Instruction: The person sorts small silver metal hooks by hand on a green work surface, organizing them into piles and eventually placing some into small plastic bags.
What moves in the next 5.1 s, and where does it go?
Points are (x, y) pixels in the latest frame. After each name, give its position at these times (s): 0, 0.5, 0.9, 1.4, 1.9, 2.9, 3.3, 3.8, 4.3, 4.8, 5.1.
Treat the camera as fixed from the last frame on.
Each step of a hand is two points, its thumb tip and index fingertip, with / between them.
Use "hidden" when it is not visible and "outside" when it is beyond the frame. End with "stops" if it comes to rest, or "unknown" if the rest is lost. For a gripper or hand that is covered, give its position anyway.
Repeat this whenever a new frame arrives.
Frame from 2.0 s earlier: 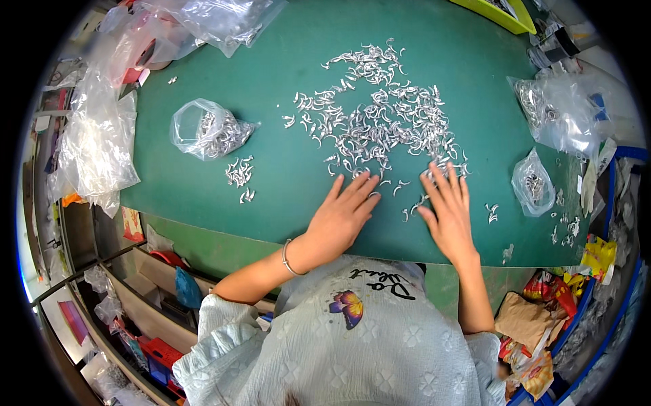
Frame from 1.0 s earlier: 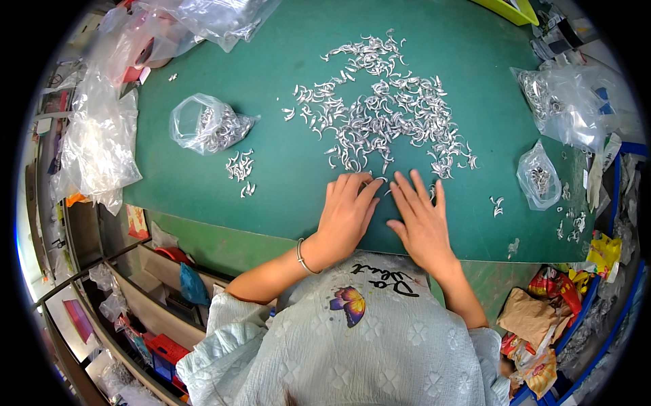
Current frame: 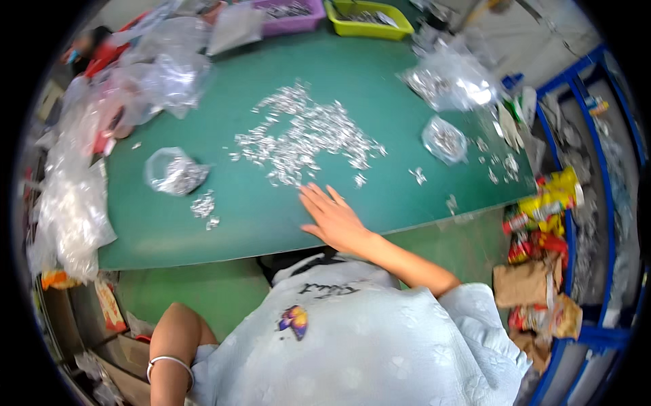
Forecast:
left hand: outside (175, 321)/(188, 330) (317, 196)/(317, 179) (325, 200)/(328, 183) (357, 213)/(368, 195) (340, 215)/(344, 203) (338, 218)/(344, 201) (340, 208)/(346, 192) (344, 201)/(346, 186) (345, 202)/(348, 191) (349, 207)/(351, 195)
right hand: (305, 229)/(303, 196) (341, 237)/(335, 208) (344, 235)/(341, 203) (400, 217)/(406, 185) (389, 232)/(396, 193) (369, 229)/(366, 192) (368, 218)/(365, 190) (377, 207)/(375, 183) (372, 208)/(369, 190) (385, 205)/(378, 192) (373, 202)/(369, 189)

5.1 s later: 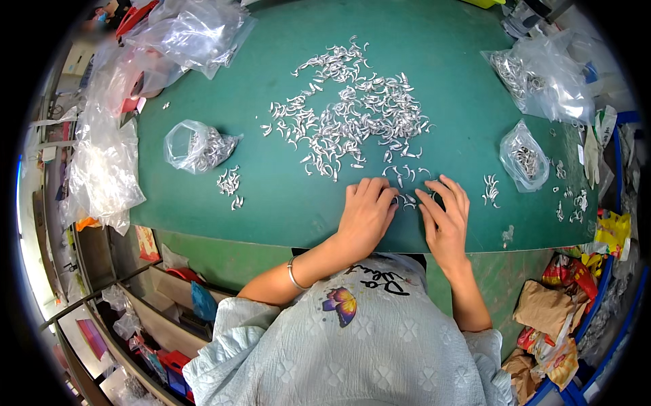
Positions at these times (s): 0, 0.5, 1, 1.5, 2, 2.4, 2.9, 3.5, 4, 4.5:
left hand: (392, 206)/(397, 194) (393, 209)/(398, 193) (396, 206)/(409, 191) (407, 221)/(419, 208) (399, 227)/(412, 218) (387, 227)/(391, 216) (400, 219)/(412, 197) (389, 222)/(397, 204) (391, 217)/(398, 197) (390, 217)/(397, 196)
right hand: (421, 208)/(419, 192) (426, 201)/(429, 198) (435, 210)/(439, 206) (438, 211)/(442, 203) (436, 213)/(440, 201) (414, 219)/(415, 206) (441, 216)/(447, 202) (418, 216)/(425, 207) (447, 196)/(455, 183) (392, 228)/(409, 185)

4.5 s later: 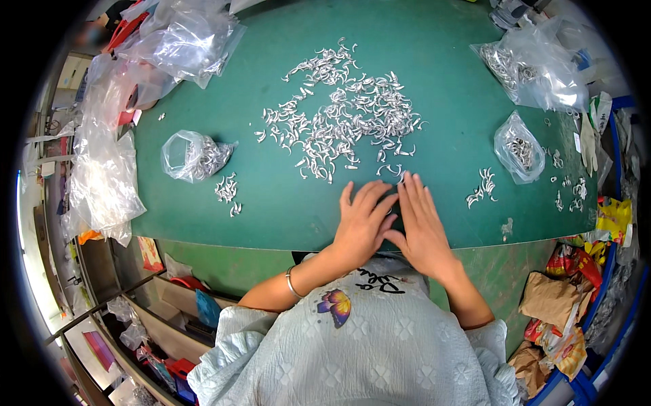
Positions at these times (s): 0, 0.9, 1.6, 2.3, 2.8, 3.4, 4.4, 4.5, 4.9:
left hand: (387, 216)/(393, 195) (382, 216)/(389, 203) (382, 219)/(390, 207) (389, 208)/(400, 189) (379, 185)/(387, 162) (374, 197)/(384, 177) (382, 221)/(390, 202) (376, 222)/(383, 205) (370, 217)/(375, 203)
right hand: (389, 227)/(404, 183) (399, 235)/(405, 196) (398, 224)/(396, 191) (428, 214)/(440, 176) (407, 194)/(411, 158) (416, 199)/(417, 164) (422, 225)/(422, 202) (411, 233)/(410, 214) (399, 230)/(399, 216)

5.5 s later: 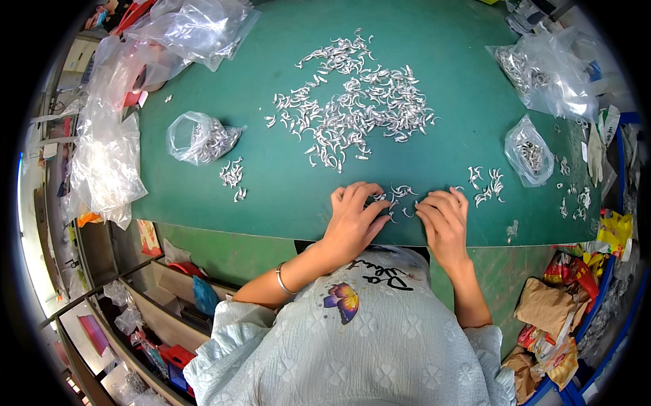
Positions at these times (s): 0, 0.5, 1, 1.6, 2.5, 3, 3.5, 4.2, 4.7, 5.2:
small bunch of silver metal hooks: (395, 201) (389, 201) (382, 201) (383, 200) (307, 191) (266, 186) (266, 190) (267, 189) (261, 188) (261, 188)
left hand: (382, 219)/(387, 203) (366, 216)/(365, 196) (366, 211)/(372, 193) (353, 212)/(355, 190) (276, 219)/(265, 207) (288, 214)/(279, 197) (283, 211)/(277, 194) (304, 217)/(301, 201) (337, 229)/(319, 192) (339, 191)/(320, 152)
right hand: (420, 213)/(422, 205) (418, 210)/(424, 184) (393, 240)/(397, 194) (394, 229)/(407, 182) (274, 206)/(258, 176) (304, 208)/(289, 197) (333, 187)/(323, 161) (366, 180)/(360, 154) (358, 184)/(348, 150) (367, 172)/(364, 143)

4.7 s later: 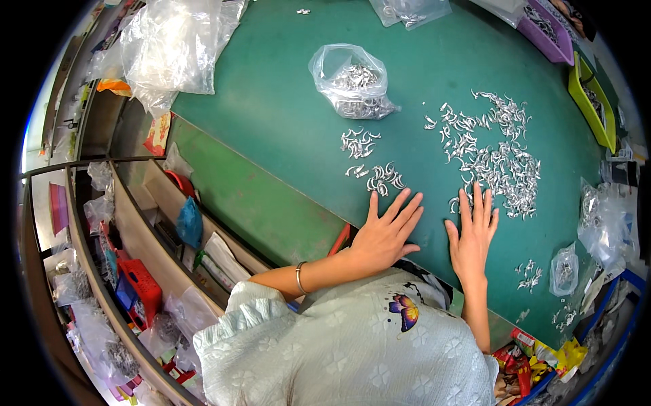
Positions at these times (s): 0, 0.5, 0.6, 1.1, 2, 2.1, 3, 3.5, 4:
left hand: (411, 248)/(420, 210) (438, 221)/(451, 182) (446, 206)/(464, 172) (448, 239)/(471, 217) (441, 231)/(455, 218) (444, 233)/(456, 221) (443, 254)/(458, 241) (445, 257)/(462, 247) (454, 253)/(469, 244)
right hand: (450, 222)/(464, 191) (469, 220)/(483, 198) (456, 213)/(473, 185) (465, 231)/(485, 201) (484, 258)/(490, 244) (479, 263)/(488, 247) (460, 279)/(474, 259) (467, 277)/(483, 258) (457, 283)/(472, 264)

